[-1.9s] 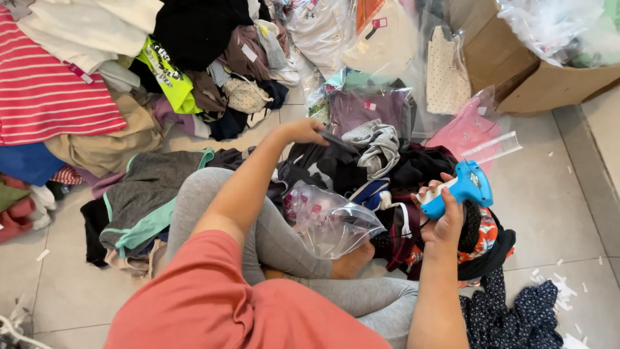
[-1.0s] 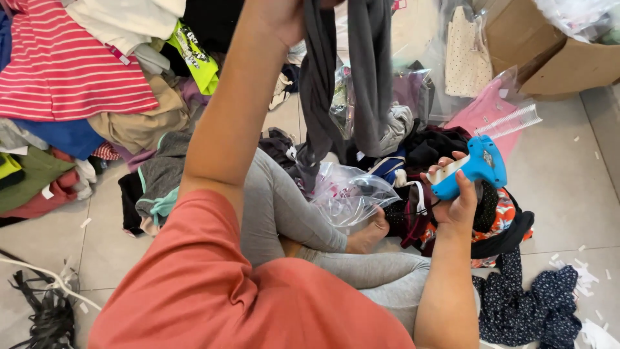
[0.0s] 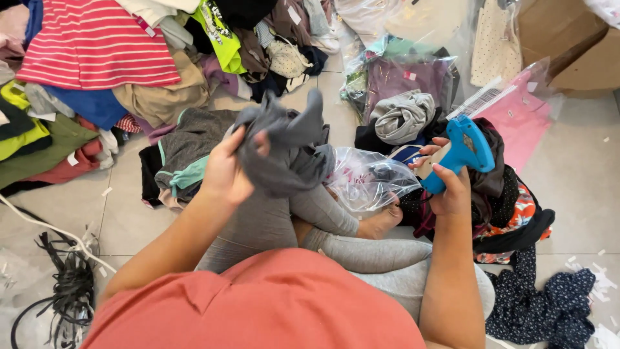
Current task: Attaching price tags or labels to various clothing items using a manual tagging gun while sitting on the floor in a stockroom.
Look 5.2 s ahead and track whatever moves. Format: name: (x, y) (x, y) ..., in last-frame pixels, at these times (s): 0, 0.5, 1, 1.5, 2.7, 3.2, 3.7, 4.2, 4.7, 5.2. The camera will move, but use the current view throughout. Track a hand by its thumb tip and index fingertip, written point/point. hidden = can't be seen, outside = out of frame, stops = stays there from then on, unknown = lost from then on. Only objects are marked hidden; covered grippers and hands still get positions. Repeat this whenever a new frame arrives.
blue tagging gun: (461, 150) (446, 147) (425, 164) (420, 171) (412, 177) (415, 180) (382, 206) stops
dark gray garment: (283, 147) (256, 190) (261, 206) (246, 204) stops
clear plastic bag of tags: (368, 179) (368, 179) (368, 179) (366, 187) (360, 183) (349, 199) stops
left hand: (245, 125)/(259, 127) (203, 187)/(180, 158) (307, 176)/(308, 169) (360, 197)/(361, 195) (362, 178)/(365, 178) (351, 169)/(363, 151) (356, 170)/(368, 162) (353, 165)/(353, 160) stops
right hand: (436, 165)/(436, 139) (424, 159)/(421, 137) (409, 177)/(402, 156) (399, 185)/(399, 165) (397, 183)/(395, 170) (410, 191)/(393, 169) (374, 204)/(359, 203) (366, 199)/(360, 197) (359, 199)/(357, 196) (370, 199)/(360, 197)

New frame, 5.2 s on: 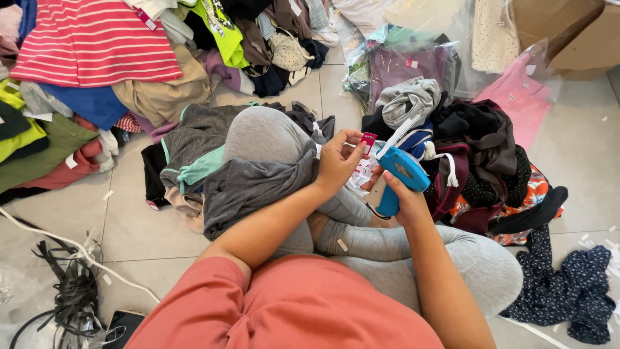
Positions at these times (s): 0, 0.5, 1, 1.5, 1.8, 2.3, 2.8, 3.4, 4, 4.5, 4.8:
blue tagging gun: (397, 176) (398, 175) (396, 172) (407, 167) (412, 167) (404, 170) (395, 174) (400, 177) (392, 173) stops
left hand: (364, 144)/(363, 137) (365, 146)/(369, 140) (369, 151)/(376, 146) (369, 154)/(373, 144) (343, 125)/(333, 114) (327, 158)/(323, 133) (327, 168)/(316, 163) (358, 123)/(359, 123) (348, 133)/(353, 134) (354, 153)/(362, 136) (361, 148)/(364, 145)
right hand: (385, 172)/(373, 174) (386, 171)/(374, 175) (381, 166)/(370, 170) (396, 157)/(383, 159) (403, 153)/(390, 155) (394, 160)/(383, 159) (382, 168)/(371, 169) (403, 173)/(375, 177) (385, 169)/(369, 174) stops

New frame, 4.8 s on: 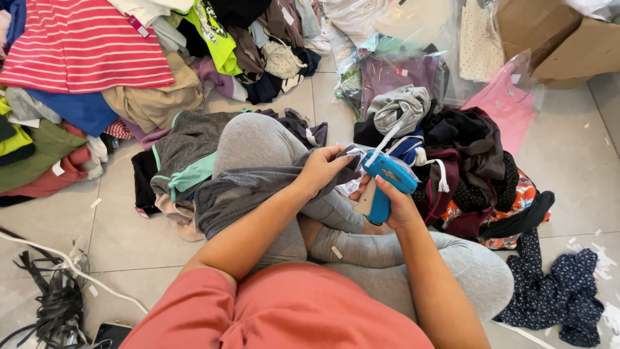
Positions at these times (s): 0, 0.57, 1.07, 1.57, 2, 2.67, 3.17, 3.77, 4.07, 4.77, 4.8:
left hand: (352, 156)/(355, 152) (356, 165)/(357, 154) (343, 148)/(348, 137) (349, 154)/(350, 141) (333, 144)/(334, 137) (341, 144)/(341, 138) (336, 140)/(336, 136) (345, 147)/(341, 144) (360, 160)/(354, 161) (354, 159)/(358, 149) (354, 159)/(357, 150)
right hand: (378, 176)/(363, 181) (392, 165)/(375, 172) (367, 183)/(357, 192) (377, 179)/(367, 185) (371, 178)/(361, 184) (373, 179)/(362, 185) (371, 177)/(360, 184) (372, 178)/(359, 185) (383, 173)/(363, 183) (384, 179)/(358, 189) (384, 179)/(358, 189)

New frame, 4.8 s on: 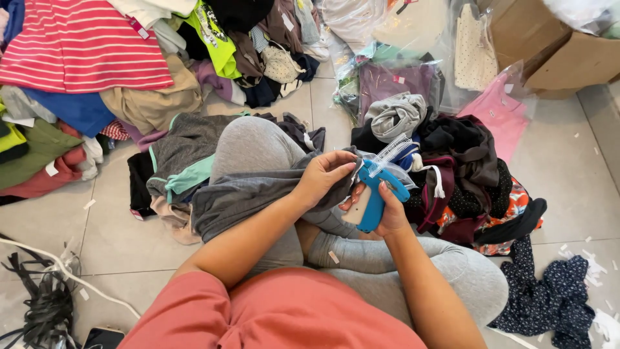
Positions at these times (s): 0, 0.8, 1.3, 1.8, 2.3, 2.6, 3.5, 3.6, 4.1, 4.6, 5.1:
blue tagging gun: (377, 190) (377, 190) (376, 189) (376, 190) (378, 193) (377, 194) (376, 191) (377, 190) (399, 180) (413, 185) (417, 190)
dark gray garment: (250, 197) (254, 196) (253, 198) (253, 199) (255, 197) (253, 198) (252, 199) (252, 198) (250, 197) (257, 199) (215, 109)
pink price tag: hidden hidden hidden hidden hidden hidden hidden hidden (326, 150) (282, 138) (244, 128)
left hand: (353, 164)/(357, 155) (356, 166)/(358, 164) (354, 164)/(360, 157) (356, 168)/(363, 157) (363, 179)/(370, 165) (363, 175)/(367, 165) (355, 161)/(354, 160) (353, 159)/(353, 160) (315, 130)/(318, 132) (327, 220)/(328, 166) (204, 78)/(182, 51)
right hand: (383, 184)/(356, 193) (382, 183)/(358, 194) (380, 181)/(354, 193) (372, 182)/(353, 193) (372, 180)/(355, 198) (374, 180)/(358, 202) (373, 177)/(359, 199) (372, 176)/(359, 199) (401, 164)/(380, 178) (413, 169)/(398, 175) (419, 172)/(407, 179)

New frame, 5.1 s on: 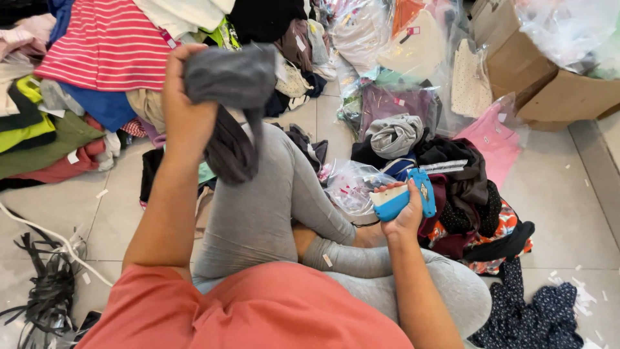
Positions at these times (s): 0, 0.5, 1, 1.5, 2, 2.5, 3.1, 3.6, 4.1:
blue tagging gun: (408, 195) (447, 204) (428, 188) (381, 197) (366, 198) (361, 196) stops
dark gray garment: (232, 102) (208, 141) (216, 138) (211, 135) stops
pink price tag: (252, 129) (222, 120) hidden hidden hidden hidden hidden hidden hidden
clear plastic bag of tags: (353, 186) (353, 186) (353, 186) (355, 181) (342, 170) stops
left hand: (225, 75)/(210, 51) (226, 170)/(230, 166) (227, 148)/(212, 140) (352, 197)/(354, 193) (351, 201)/(352, 181) (350, 190)/(349, 184) (348, 195)/(345, 193) stops
right hand: (410, 179)/(399, 185) (455, 188)/(440, 187) (419, 172)/(415, 179) (363, 193)/(372, 195) (350, 190)/(388, 187) (340, 189)/(353, 185) (342, 187)/(354, 181) (339, 193)/(353, 187) (338, 186)/(353, 179)

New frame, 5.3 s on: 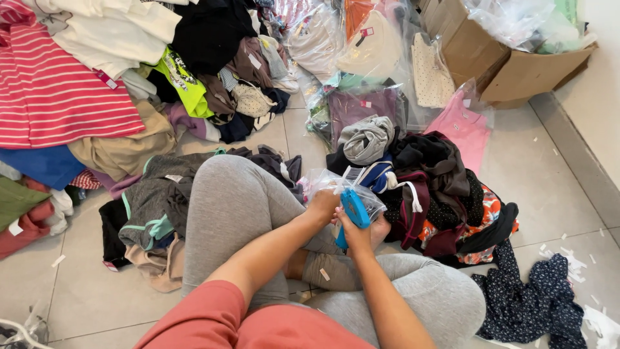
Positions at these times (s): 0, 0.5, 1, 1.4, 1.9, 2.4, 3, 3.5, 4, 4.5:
blue tagging gun: (353, 212) (364, 215) (347, 215) (346, 214) (352, 211) (355, 216) (400, 205) (402, 211) (414, 208) (424, 202)
pink price tag: hidden (332, 198) (317, 182) (325, 181) (330, 183) (338, 192) hidden hidden hidden hidden
light gray garment: (366, 140) (366, 140) (366, 140) (366, 140) (366, 140) (366, 140) (366, 140) (366, 140) (370, 139) (411, 143)
left hand: (343, 200)/(339, 203) (327, 203)/(334, 196) (317, 183)/(324, 176) (321, 186)/(321, 177) (327, 187)/(330, 177) (337, 193)/(342, 186) (332, 188)/(332, 181) (349, 174)/(349, 167) (375, 173)/(362, 163) (386, 109)/(398, 128)
right hand: (330, 206)/(342, 197) (339, 207)/(356, 198) (326, 213)/(343, 203) (324, 209)/(332, 204) (339, 204)/(332, 210) (346, 207)/(337, 215) (397, 195)/(385, 190) (410, 201)/(392, 189) (435, 199)/(407, 181) (440, 195)/(416, 179)

